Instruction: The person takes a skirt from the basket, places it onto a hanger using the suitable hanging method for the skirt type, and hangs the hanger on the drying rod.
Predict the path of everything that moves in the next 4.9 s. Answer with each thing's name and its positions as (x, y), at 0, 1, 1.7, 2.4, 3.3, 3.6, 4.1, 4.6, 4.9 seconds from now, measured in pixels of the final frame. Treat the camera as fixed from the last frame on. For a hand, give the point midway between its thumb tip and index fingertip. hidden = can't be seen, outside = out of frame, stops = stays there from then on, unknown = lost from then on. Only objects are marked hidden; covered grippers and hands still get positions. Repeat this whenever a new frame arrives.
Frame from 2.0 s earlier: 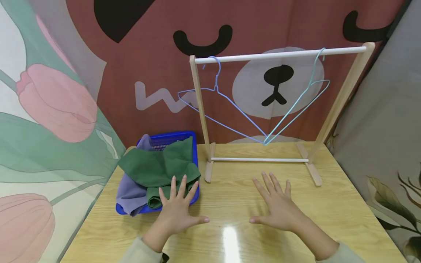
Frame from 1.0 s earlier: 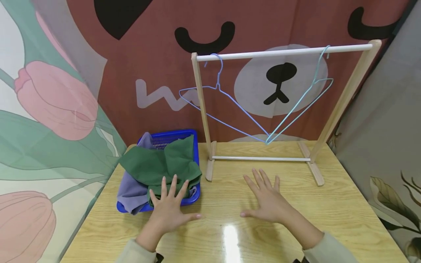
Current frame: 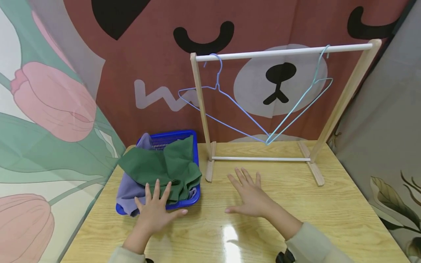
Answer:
left hand: (179, 196) (172, 192) (160, 191) (157, 192) (157, 192) (156, 192) (155, 189) (157, 185) (159, 185)
right hand: (228, 192) (211, 190) (202, 184) (198, 178) (200, 174) (201, 175) (203, 175) (207, 173) (209, 172)

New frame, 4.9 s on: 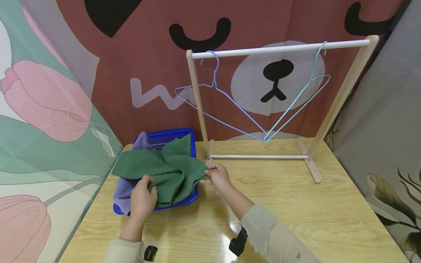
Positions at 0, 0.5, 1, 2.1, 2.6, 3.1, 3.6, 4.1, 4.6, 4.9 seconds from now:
green skirt: (164, 169) (166, 169) (168, 170) (173, 173) (175, 173) (178, 172) (181, 172) (186, 170) (192, 169) (195, 169)
left hand: (156, 185) (160, 184) (162, 184) (169, 184) (171, 184) (174, 184) (178, 183) (182, 182) (189, 182) (191, 182)
right hand: (207, 171) (212, 169) (217, 168) (226, 165) (229, 164) (235, 162) (238, 160) (245, 158) (253, 156) (256, 155)

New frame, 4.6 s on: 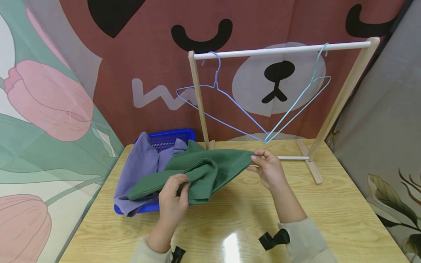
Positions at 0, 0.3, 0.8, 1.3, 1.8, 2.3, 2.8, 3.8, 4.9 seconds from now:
green skirt: (194, 169) (196, 169) (201, 170) (203, 174) (203, 177) (204, 180) (204, 182) stops
left hand: (190, 182) (192, 182) (201, 185) (208, 194) (215, 206) (220, 214) (223, 221) (218, 220) (198, 200)
right hand: (254, 156) (257, 156) (263, 156) (265, 159) (264, 163) (265, 170) (265, 175) (262, 182) (261, 183)

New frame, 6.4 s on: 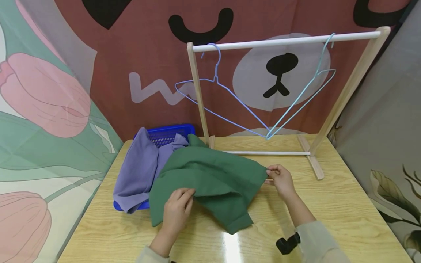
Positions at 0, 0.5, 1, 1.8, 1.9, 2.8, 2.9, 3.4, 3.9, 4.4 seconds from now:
green skirt: (208, 181) (211, 182) (213, 182) (218, 187) (219, 187) (224, 190) stops
left hand: (194, 193) (200, 200) (209, 214) (217, 232) (217, 232) (197, 195) (192, 189) (176, 173) (176, 170) (182, 172)
right hand: (269, 171) (273, 168) (278, 165) (287, 159) (289, 159) stops

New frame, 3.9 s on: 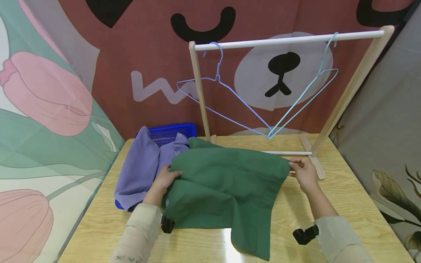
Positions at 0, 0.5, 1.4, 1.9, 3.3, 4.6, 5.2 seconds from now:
green skirt: (227, 191) (228, 191) (232, 193) (240, 198) (248, 203) (249, 206) (251, 206)
left hand: (177, 169) (183, 171) (182, 174) (191, 176) (205, 173) stops
right hand: (291, 161) (292, 162) (297, 161) (300, 160) (303, 157) (297, 172) (296, 175)

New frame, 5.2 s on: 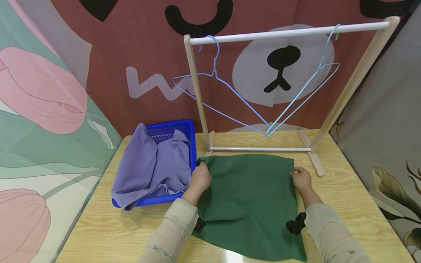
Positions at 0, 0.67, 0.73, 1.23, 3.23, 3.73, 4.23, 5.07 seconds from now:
blue plastic basket: (159, 164) (153, 160) (152, 161) (149, 159) stops
left hand: (207, 169) (200, 168) (199, 167) (196, 165) (190, 178) unknown
right hand: (295, 172) (294, 166) (294, 166) (294, 164) (297, 188) (298, 191) (299, 193) (298, 155)

